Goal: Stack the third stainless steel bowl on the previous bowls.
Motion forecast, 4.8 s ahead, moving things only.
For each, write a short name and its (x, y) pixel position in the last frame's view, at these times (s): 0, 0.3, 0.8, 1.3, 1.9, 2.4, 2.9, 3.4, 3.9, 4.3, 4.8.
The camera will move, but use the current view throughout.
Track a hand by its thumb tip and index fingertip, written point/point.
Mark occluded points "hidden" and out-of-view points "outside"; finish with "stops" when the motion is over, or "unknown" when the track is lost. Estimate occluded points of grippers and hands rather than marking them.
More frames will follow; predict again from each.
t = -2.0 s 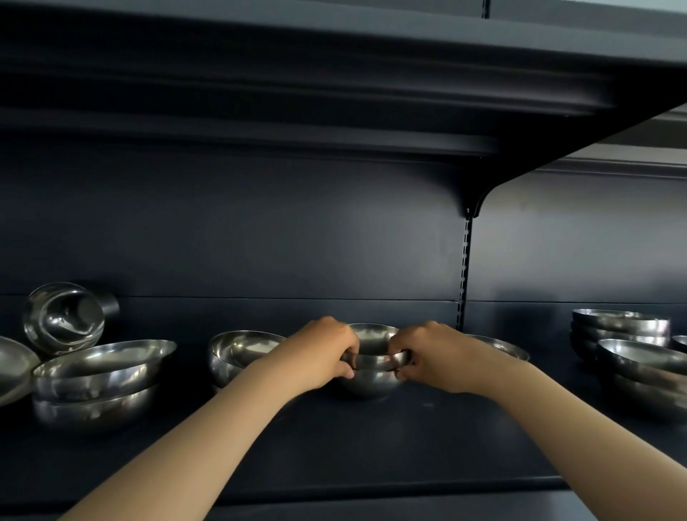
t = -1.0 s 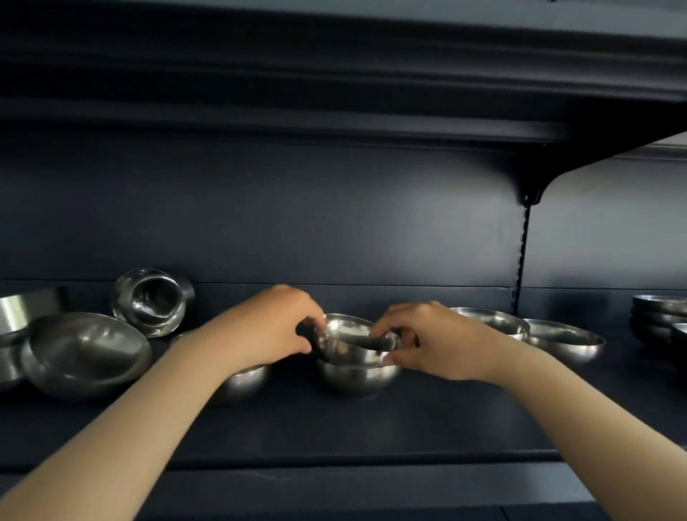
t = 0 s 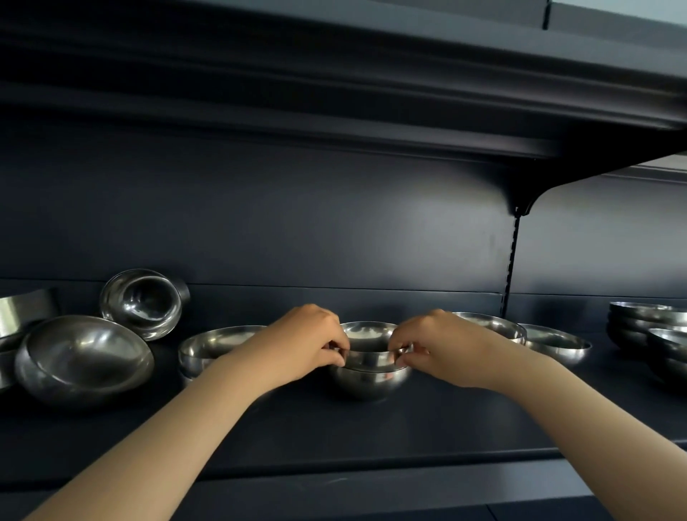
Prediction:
round steel bowl: (369, 345) (369, 344) (378, 343) (392, 335) (418, 334) stops
round steel bowl: (369, 382) (369, 382) (381, 379) (396, 366) (424, 363) stops
round steel bowl: (218, 350) (218, 350) (218, 350) (218, 350) (246, 350) (248, 349) (261, 347) (310, 333) stops
round steel bowl: (204, 385) (204, 385) (204, 385) (204, 385) (204, 385) (204, 385) (250, 388) (309, 367) (331, 364) stops
round steel bowl: (85, 360) (85, 360) (85, 360) (85, 360) (85, 360) (85, 360) (85, 360) (85, 360) (117, 358) (179, 357) (221, 355)
left hand: (351, 356)/(353, 356) (350, 356)/(352, 356) (357, 372)/(347, 367) (337, 342)/(345, 320) (197, 367)/(204, 362) (198, 365)/(203, 364) (210, 381)/(206, 368) (261, 344)/(279, 319) (49, 393)/(71, 373) (126, 387)/(129, 381) (184, 370)/(184, 365)
right hand: (396, 355)/(388, 358) (395, 357)/(387, 358) (408, 368)/(403, 359) (389, 345)/(377, 329) (257, 370)/(254, 372) (265, 363)/(255, 366) (277, 381)/(274, 369) (319, 350)/(310, 333) (95, 424)/(89, 388) (161, 393)/(160, 390) (222, 365)/(220, 364)

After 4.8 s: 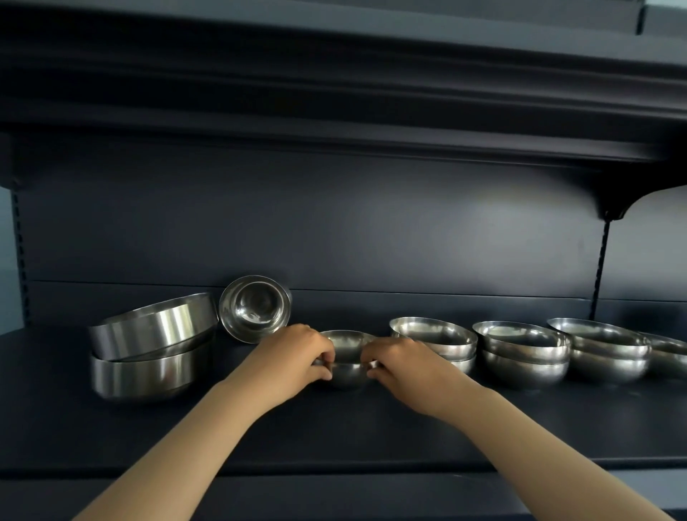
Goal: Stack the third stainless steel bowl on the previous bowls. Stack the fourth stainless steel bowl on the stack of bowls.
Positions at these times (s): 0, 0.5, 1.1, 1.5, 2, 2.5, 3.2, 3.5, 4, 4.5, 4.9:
round steel bowl: (347, 358) (343, 357) (344, 357) (345, 353) (312, 345) stops
straight-sided steel bowl: (152, 325) (152, 325) (152, 325) (152, 325) (152, 325) (155, 325) (160, 329) (169, 329) (145, 309) (139, 298) (139, 298)
straight-sided steel bowl: (149, 375) (149, 375) (149, 375) (149, 375) (149, 375) (149, 375) (149, 375) (124, 378) (74, 342) (39, 308) (39, 308)
left hand: (337, 371)/(334, 367) (335, 363)/(336, 352) (340, 363)/(338, 351) (320, 358)/(319, 342) (221, 316)/(220, 294) (117, 354)/(124, 326) (117, 337)/(133, 321) (125, 375)/(147, 320) (104, 337)/(125, 299) (154, 294)/(165, 272) (212, 322)/(233, 307)
right hand: (366, 367)/(362, 367) (367, 367)/(357, 362) (358, 356)/(362, 359) (357, 343)/(357, 338) (270, 308)/(274, 287) (144, 341)/(149, 306) (170, 336)/(165, 334) (165, 365)/(159, 330) (139, 335)/(138, 303) (207, 285)/(204, 259) (268, 305)/(273, 290)

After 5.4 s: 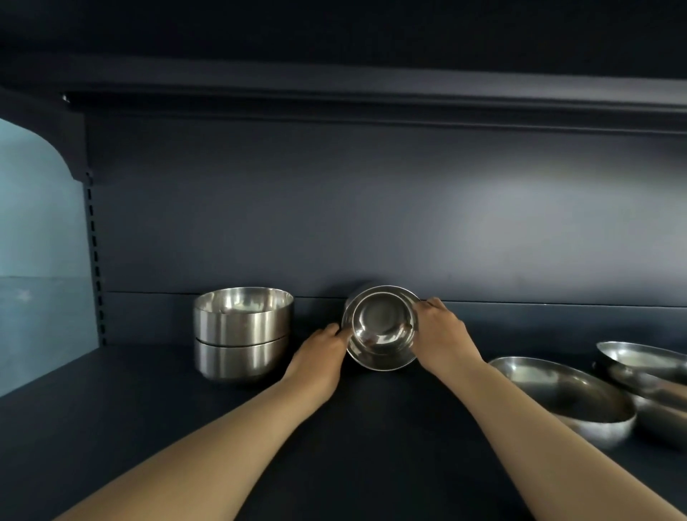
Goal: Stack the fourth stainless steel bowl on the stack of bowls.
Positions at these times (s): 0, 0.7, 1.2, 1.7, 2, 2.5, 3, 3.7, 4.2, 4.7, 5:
straight-sided steel bowl: (381, 328) (376, 340) (370, 376) (369, 377) (369, 376) (367, 375) (365, 342) (247, 273) (243, 287) stops
left hand: (324, 355)/(353, 321) (338, 369)/(334, 349) (329, 391)/(330, 370) (335, 401)/(341, 374) (346, 401)/(346, 371) (346, 394)/(356, 365) (343, 345)/(360, 319) (229, 275)/(239, 259) (223, 289)/(233, 278) stops
right hand: (418, 332)/(409, 312) (422, 317)/(403, 314) (412, 339)/(393, 345) (405, 396)/(401, 379) (397, 399)/(400, 380) (391, 398)/(388, 386) (389, 341)/(382, 337) (270, 272)/(259, 271) (263, 290)/(255, 291) stops

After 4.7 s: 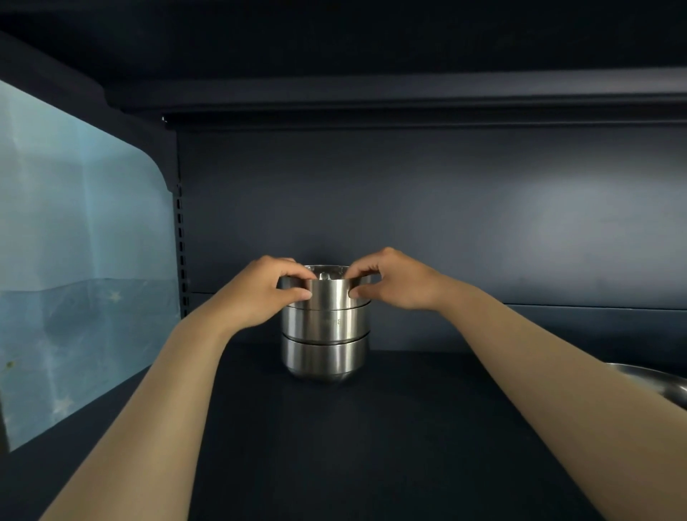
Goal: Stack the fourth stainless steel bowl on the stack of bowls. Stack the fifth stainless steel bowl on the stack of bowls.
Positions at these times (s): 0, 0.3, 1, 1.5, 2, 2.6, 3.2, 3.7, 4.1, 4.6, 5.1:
round steel bowl: outside outside outside outside outside outside outside outside (670, 379) (671, 372) (671, 372)
round steel bowl: outside outside outside outside outside outside outside outside (686, 410) outside outside
round steel bowl: (649, 386) (649, 386) (649, 386) (671, 412) outside outside outside outside (666, 346) (650, 340) (650, 340)
straight-sided steel bowl: (327, 289) (327, 288) (302, 284) stops
left hand: (311, 289)/(320, 279) (313, 289)/(321, 278) (543, 385)/(555, 357) (685, 455)/outside outside outside outside outside outside outside outside
right hand: (347, 292)/(344, 294) (350, 294)/(344, 292) (648, 382)/(642, 371) outside outside outside outside outside outside outside outside

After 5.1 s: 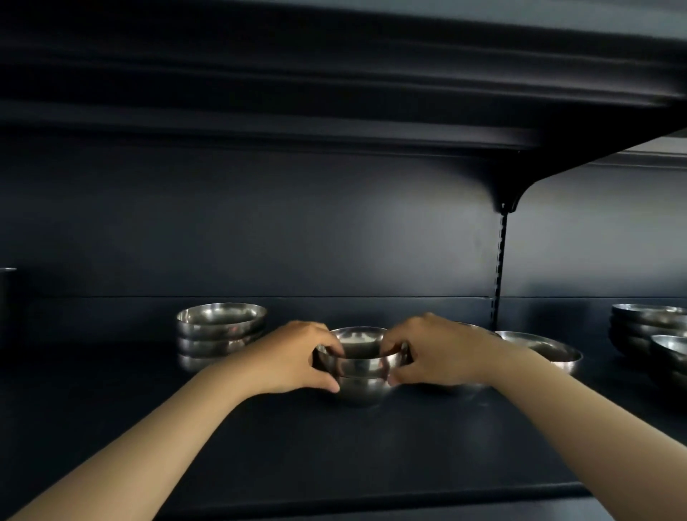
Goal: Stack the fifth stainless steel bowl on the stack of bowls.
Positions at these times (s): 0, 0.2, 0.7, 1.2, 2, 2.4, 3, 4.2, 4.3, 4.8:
round steel bowl: (361, 351) (363, 352) (357, 347) (352, 348) (374, 304) (465, 282) (469, 305) (464, 314) stops
round steel bowl: (362, 388) (369, 391) (363, 381) (359, 383) (382, 339) (480, 312) (485, 329) (475, 339) stops
left hand: (344, 385)/(350, 358) (346, 392)/(343, 365) (343, 385)/(340, 349) (349, 397)/(317, 321) (367, 359)/(352, 315) (456, 329)/(443, 294) (459, 347)/(445, 315) (457, 351)/(447, 324) stops
right hand: (383, 379)/(380, 363) (384, 386)/(390, 370) (368, 380)/(376, 363) (366, 377)/(375, 358) (388, 328)/(393, 317) (497, 299)/(490, 298) (501, 323)/(492, 323) (497, 334)/(488, 327) (496, 334)/(487, 327) (499, 327)/(490, 330)

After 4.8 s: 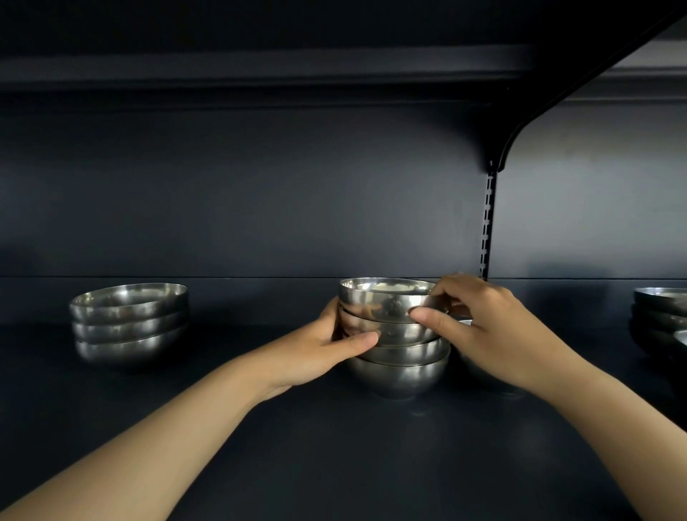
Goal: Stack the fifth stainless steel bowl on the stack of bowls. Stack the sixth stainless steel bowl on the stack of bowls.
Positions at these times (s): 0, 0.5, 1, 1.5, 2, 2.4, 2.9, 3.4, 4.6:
round steel bowl: (396, 353) (396, 353) (396, 353) (395, 352) (373, 341) (377, 339) (373, 334) stops
round steel bowl: (396, 379) (396, 379) (396, 379) (399, 378) (375, 370) (376, 363) (359, 356) stops
round steel bowl: (392, 300) (395, 296) (395, 297) (395, 298) (373, 293) stops
round steel bowl: (393, 332) (395, 330) (395, 332) (394, 332) (373, 322) (377, 320) stops
round steel bowl: (486, 360) (486, 360) (486, 360) (486, 360) (486, 360) (486, 360) (519, 357) (518, 352) outside
left hand: (377, 338)/(377, 307) (385, 351)/(377, 300) (390, 356)/(379, 299) (389, 371)/(373, 294) (364, 361)/(356, 295) (355, 349)/(319, 260) (506, 379)/(511, 333) (496, 363)/(484, 364) outside
right hand: (418, 314)/(426, 317) (412, 338)/(425, 310) (417, 325)/(427, 313) (419, 331)/(428, 304) (380, 325)/(400, 302) (435, 329)/(442, 291) (533, 379)/(514, 338) (542, 356)/(537, 354) outside

